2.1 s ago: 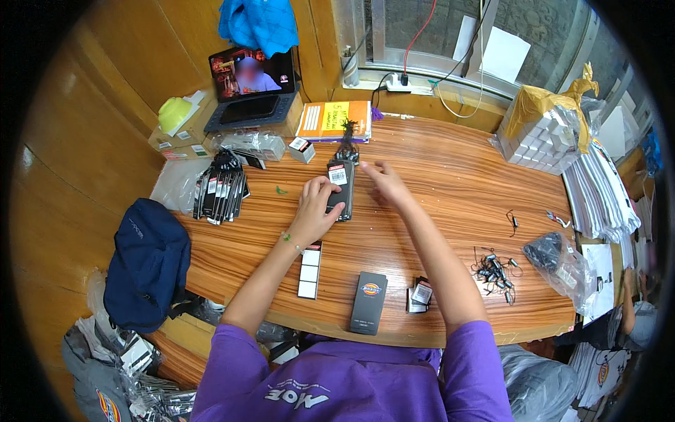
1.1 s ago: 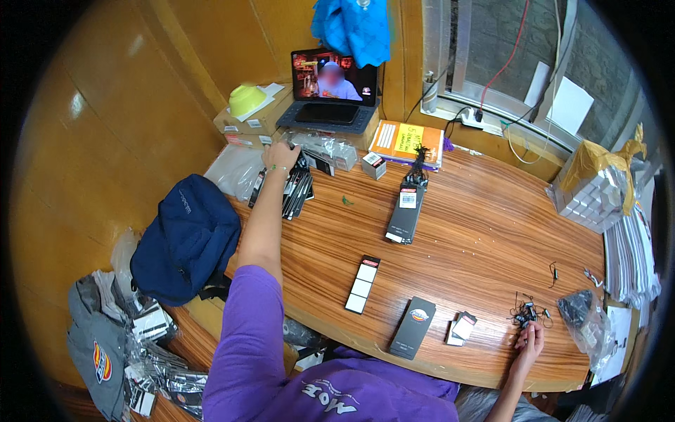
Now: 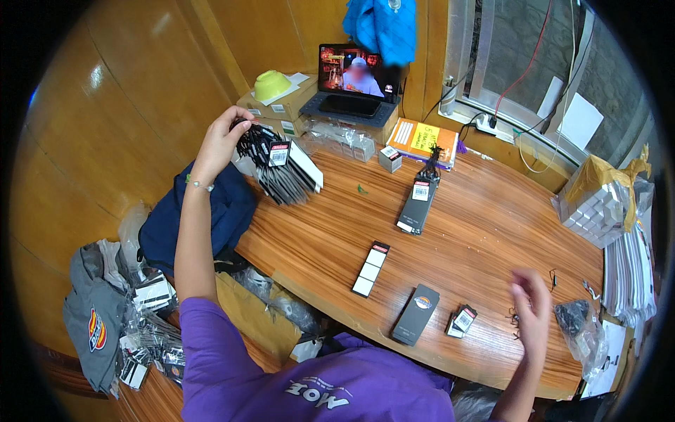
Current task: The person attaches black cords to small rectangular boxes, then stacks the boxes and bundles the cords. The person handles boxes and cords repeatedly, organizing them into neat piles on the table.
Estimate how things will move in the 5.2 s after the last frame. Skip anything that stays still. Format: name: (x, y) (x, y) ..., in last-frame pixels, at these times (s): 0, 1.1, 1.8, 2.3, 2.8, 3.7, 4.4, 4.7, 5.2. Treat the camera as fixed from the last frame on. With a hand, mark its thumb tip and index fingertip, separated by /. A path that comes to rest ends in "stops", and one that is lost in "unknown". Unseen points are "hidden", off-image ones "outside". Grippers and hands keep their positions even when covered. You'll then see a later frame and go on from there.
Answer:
large bundle of black hang tags with cords: (283, 167) (300, 246) (303, 232) (312, 229) (323, 226) (329, 229) (329, 229) stops
left hand: (249, 122)/(250, 123) (279, 203)/(266, 187) (280, 182)/(273, 195) (306, 180)/(318, 182) (314, 178)/(325, 169) (328, 186)/(338, 165) (333, 192)/(345, 174) (333, 197)/(346, 177) (344, 195)/(341, 184)
right hand: (511, 289)/(511, 279) (279, 209)/(280, 195) (288, 182)/(288, 187) (292, 160)/(294, 163) (319, 140)/(317, 146) (337, 185)/(337, 181) (348, 179)/(343, 186) (347, 181)/(355, 194) (359, 172)/(359, 179)

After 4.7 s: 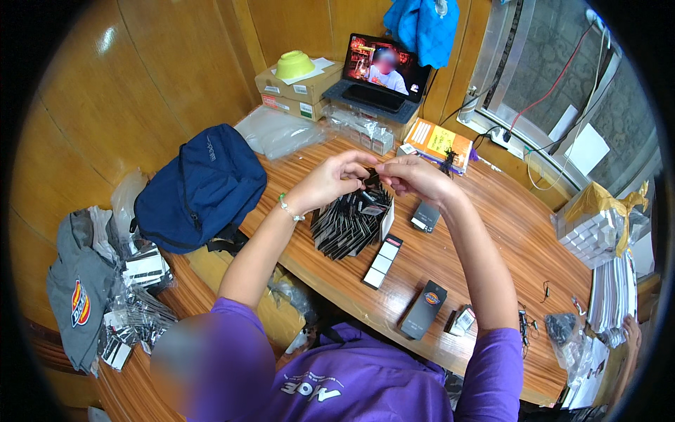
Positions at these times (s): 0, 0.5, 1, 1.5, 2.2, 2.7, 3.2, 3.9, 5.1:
left hand: (360, 185)/(374, 167) (371, 185)/(369, 173) (360, 171)/(359, 169) (360, 178)/(355, 174) (327, 150)/(333, 164) (315, 138)/(323, 162) (320, 137)/(327, 158) (331, 136)/(319, 128) (355, 168)/(353, 159)
right hand: (377, 171)/(382, 185) (389, 164)/(388, 171) (389, 164)/(391, 174) (390, 161)/(393, 171) (382, 169)/(382, 180) (374, 192)/(379, 190) (373, 190)/(381, 188) (351, 156)/(367, 164) (378, 155)/(382, 150)

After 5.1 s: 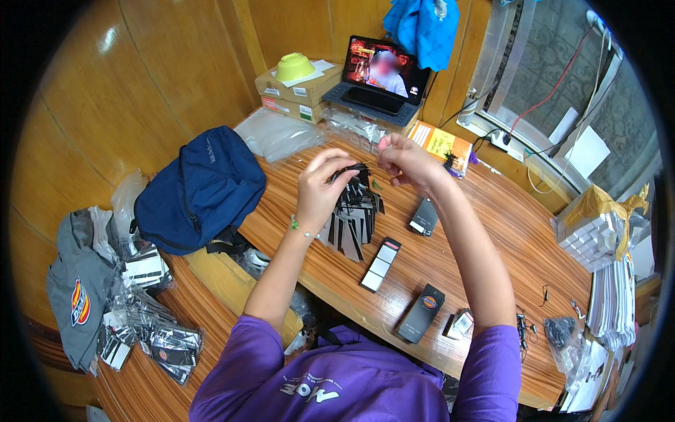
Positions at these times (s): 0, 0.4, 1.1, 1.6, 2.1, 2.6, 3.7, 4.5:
large bundle of black hang tags with cords: (351, 213) (348, 215) (349, 210) (348, 211) (347, 213) (344, 214) (344, 219) (334, 222)
left hand: (353, 172)/(351, 163) (352, 173)/(350, 169) (344, 164)/(344, 161) (336, 165)/(334, 149) (338, 170)/(334, 154) (325, 148)/(322, 136) (334, 147)/(336, 131) (317, 126)/(312, 123)
right hand: (376, 158)/(380, 154) (374, 168)/(374, 170) (371, 170)/(371, 172) (367, 171)/(370, 173) (367, 173)/(370, 174) (368, 185)/(369, 179) (333, 186)/(337, 174) (326, 176)/(318, 185)

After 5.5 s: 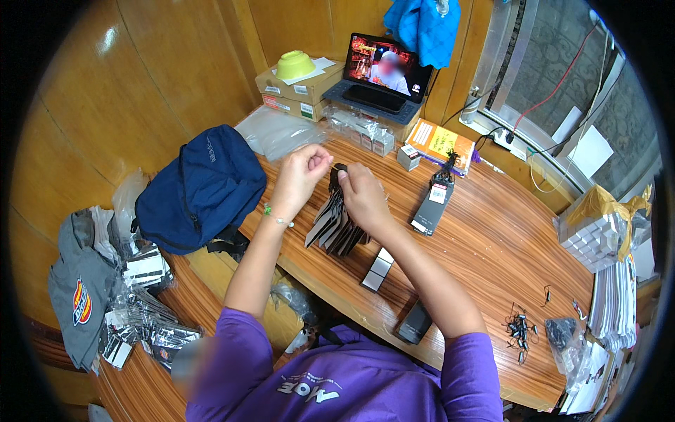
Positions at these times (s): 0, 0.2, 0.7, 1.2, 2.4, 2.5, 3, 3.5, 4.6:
large bundle of black hang tags with cords: (339, 222) (342, 217) (354, 213) (370, 212) (361, 223) (362, 223) (365, 222) (355, 223) (354, 219)
left hand: (331, 161)/(325, 163) (329, 172)/(324, 173) (307, 150)/(309, 160) (328, 182)/(325, 186) (356, 178)/(363, 180) (357, 179)/(361, 182) (353, 195)/(357, 185) (348, 162)/(366, 166) (346, 125)/(351, 124)
right hand: (341, 174)/(346, 179) (350, 167)/(351, 177) (369, 167)/(364, 179) (384, 164)/(380, 174) (364, 180)/(368, 186) (364, 180)/(368, 186) (362, 170)/(368, 180) (360, 175)/(365, 176) (358, 182)/(361, 189)

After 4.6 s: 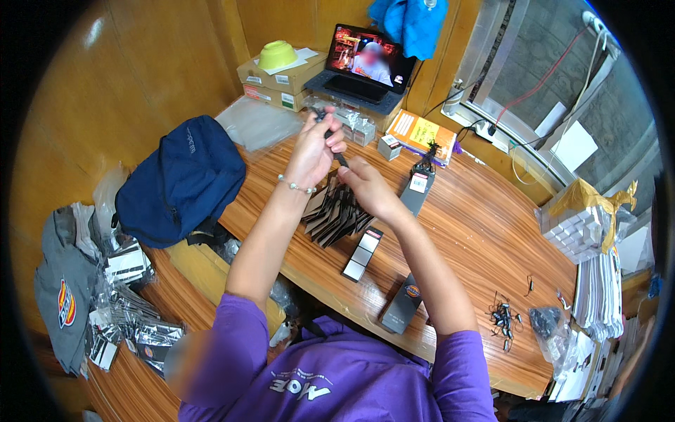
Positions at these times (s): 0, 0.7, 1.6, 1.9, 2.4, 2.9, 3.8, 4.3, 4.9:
large bundle of black hang tags with cords: (335, 208) (337, 205) (336, 211) (332, 212) (339, 214) (345, 216) (351, 205) (345, 204) (335, 203)
neat stack of black hang tags with cords: (417, 189) (417, 189) (417, 189) (417, 189) (417, 189) (417, 189) (417, 196) (417, 194) (378, 166)
left hand: (328, 114)/(334, 112) (352, 91)/(358, 95) (332, 145)/(345, 156) (336, 142)/(335, 140) (333, 169)/(340, 181) (331, 149)/(344, 158) (357, 156)/(360, 178) (368, 170)/(369, 192) (360, 155)/(362, 181)
right hand: (340, 171)/(342, 178) (344, 153)/(335, 167) (343, 153)/(345, 172) (344, 152)/(350, 169) (340, 153)/(346, 170) (335, 162)/(340, 182) (435, 159)/(440, 163) (431, 152)/(445, 167) (448, 182)/(445, 191)

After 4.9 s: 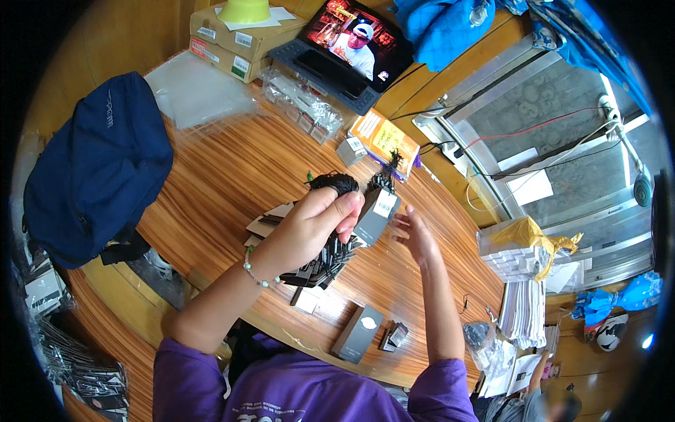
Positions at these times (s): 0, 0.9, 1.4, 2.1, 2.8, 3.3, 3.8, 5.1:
large bundle of black hang tags with cords: (312, 251) (316, 231) (314, 237) (315, 236) (315, 237) (315, 239) (327, 244) (316, 249)
neat stack of black hang tags with cords: (378, 212) (397, 227) (405, 242) (407, 243) (410, 231) (403, 221) (511, 264) (471, 194)
left hand: (357, 192)/(349, 224) (367, 181)/(365, 193) (372, 199)/(371, 208) (378, 197)/(375, 208) (374, 193)/(370, 204) (373, 180)/(370, 193) (381, 170)/(379, 187) (365, 176)/(366, 193)
right hand: (411, 205)/(400, 209) (380, 195)/(376, 201) (378, 192)/(373, 194) (376, 193)/(375, 200) (375, 202)/(391, 191) (371, 209)/(392, 186) (452, 203)/(443, 184) (459, 103)/(435, 97)

